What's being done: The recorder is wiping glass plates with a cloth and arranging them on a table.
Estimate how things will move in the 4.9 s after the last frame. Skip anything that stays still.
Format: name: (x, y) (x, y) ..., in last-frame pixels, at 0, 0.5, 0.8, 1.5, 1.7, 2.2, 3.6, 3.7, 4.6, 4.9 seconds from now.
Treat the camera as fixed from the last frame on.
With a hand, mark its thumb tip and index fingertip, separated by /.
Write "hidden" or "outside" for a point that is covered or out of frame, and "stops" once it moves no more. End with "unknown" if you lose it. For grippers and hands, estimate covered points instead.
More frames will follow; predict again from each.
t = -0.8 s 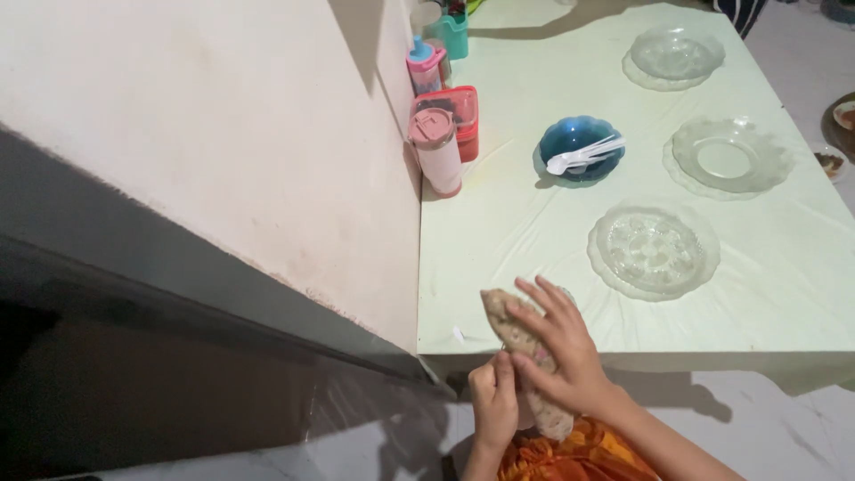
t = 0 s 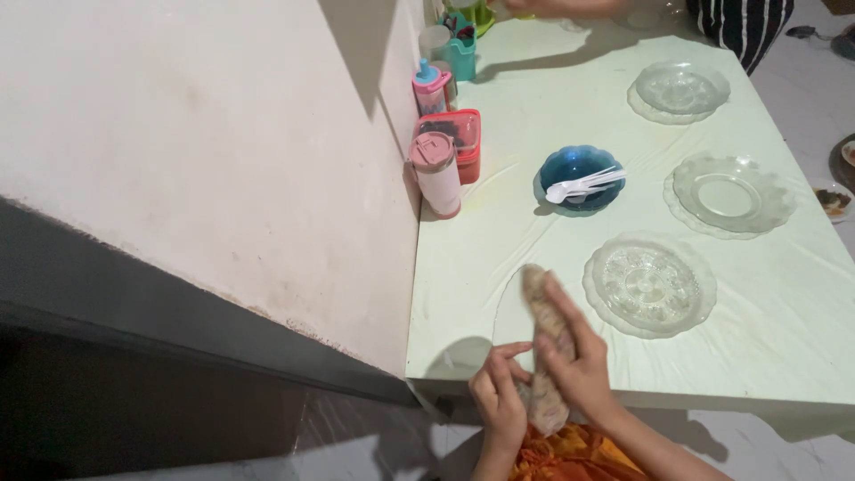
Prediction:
clear ribbed glass plate: (518, 334) (513, 363) (468, 373) (448, 424) (444, 415) (485, 469) (519, 440) (530, 454) (552, 468) (533, 416)
beige floral cloth: (546, 347) (545, 337) (525, 390) (520, 433) outside (512, 435) outside outside outside outside
left hand: (497, 355)/(525, 349) (486, 382)/(514, 382) (418, 406)/(457, 389) (393, 476)/(442, 459) (391, 468)/(435, 444) outside (477, 396)/(487, 361) (503, 418)/(502, 369) (483, 435)/(514, 444) (478, 440)/(506, 434)
right hand: (541, 338)/(552, 284) (537, 309)/(523, 273) (534, 368)/(533, 328) (530, 413)/(525, 367) outside/(475, 457) (510, 392)/(473, 351) outside outside (659, 450)/(644, 441) (563, 480)/(583, 458)

